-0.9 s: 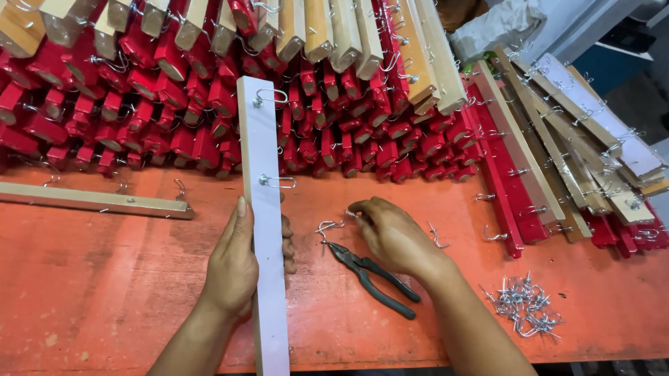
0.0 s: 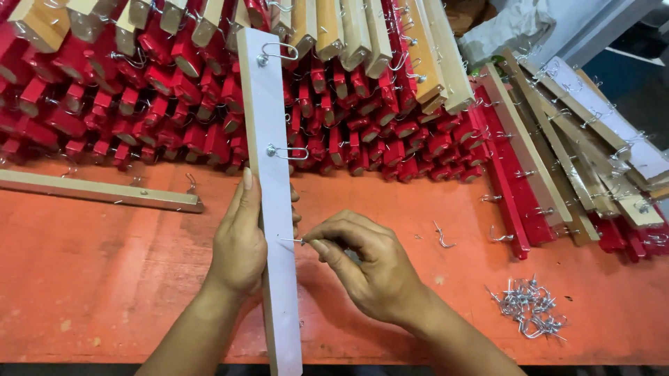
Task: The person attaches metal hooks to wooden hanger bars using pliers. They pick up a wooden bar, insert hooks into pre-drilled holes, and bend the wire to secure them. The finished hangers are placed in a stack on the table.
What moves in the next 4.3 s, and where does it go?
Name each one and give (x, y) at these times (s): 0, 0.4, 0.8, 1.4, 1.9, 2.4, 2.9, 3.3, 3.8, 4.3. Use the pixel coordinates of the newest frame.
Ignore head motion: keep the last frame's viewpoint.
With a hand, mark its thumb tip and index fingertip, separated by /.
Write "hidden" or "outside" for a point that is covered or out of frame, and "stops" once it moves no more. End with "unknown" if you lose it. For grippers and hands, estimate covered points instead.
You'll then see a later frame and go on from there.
white-faced wooden hanger bar: (274, 196) (275, 199) (284, 205) (307, 209) (312, 212) (326, 215) (322, 216) (263, 196) (255, 184) (251, 183)
metal wire hook: (303, 241) (297, 244) (304, 256) (318, 267) (332, 271) (343, 274) (339, 273) (283, 243) (277, 224) (276, 228)
metal wire hook: (343, 226) (343, 226) (343, 226) (343, 226) (343, 226) (340, 227) (339, 228) (338, 228) (336, 240) (306, 292)
left hand: (245, 174)/(288, 181) (254, 179)/(292, 192) (262, 187)/(294, 207) (302, 208)/(316, 205) (302, 200)/(318, 216) (312, 199)/(332, 225) (306, 200)/(333, 221) (233, 184)/(276, 194) (225, 155)/(273, 153) (219, 168)/(251, 150)
right hand: (315, 242)/(309, 239) (308, 250)/(304, 242) (310, 268)/(308, 259) (318, 272)/(323, 276) (358, 249)/(343, 225) (388, 204)/(342, 232) (381, 208)/(327, 231) (346, 230)/(351, 220) (350, 237)/(340, 221) (314, 294)/(311, 284)

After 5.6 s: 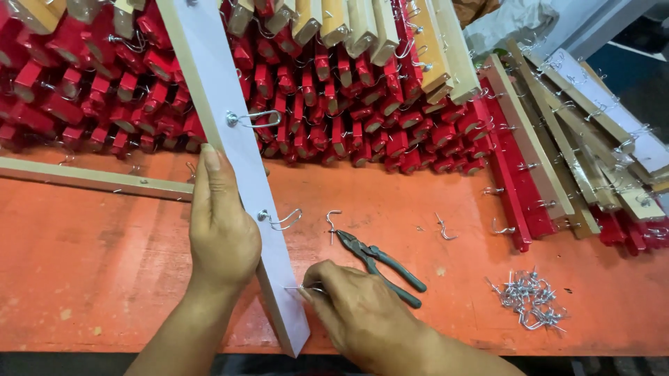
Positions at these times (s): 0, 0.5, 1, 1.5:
white-faced wooden hanger bar: (244, 170) (279, 175) (294, 175) (269, 168)
metal wire hook: (280, 220) (310, 231) (319, 234) (304, 223)
left hand: (209, 154)/(238, 129) (257, 166)/(285, 160) (272, 168)/(299, 166) (238, 154)/(278, 163)
right hand: (307, 292)/(316, 291) (306, 301)/(325, 294) (305, 285)/(315, 306) (313, 284)/(314, 265)

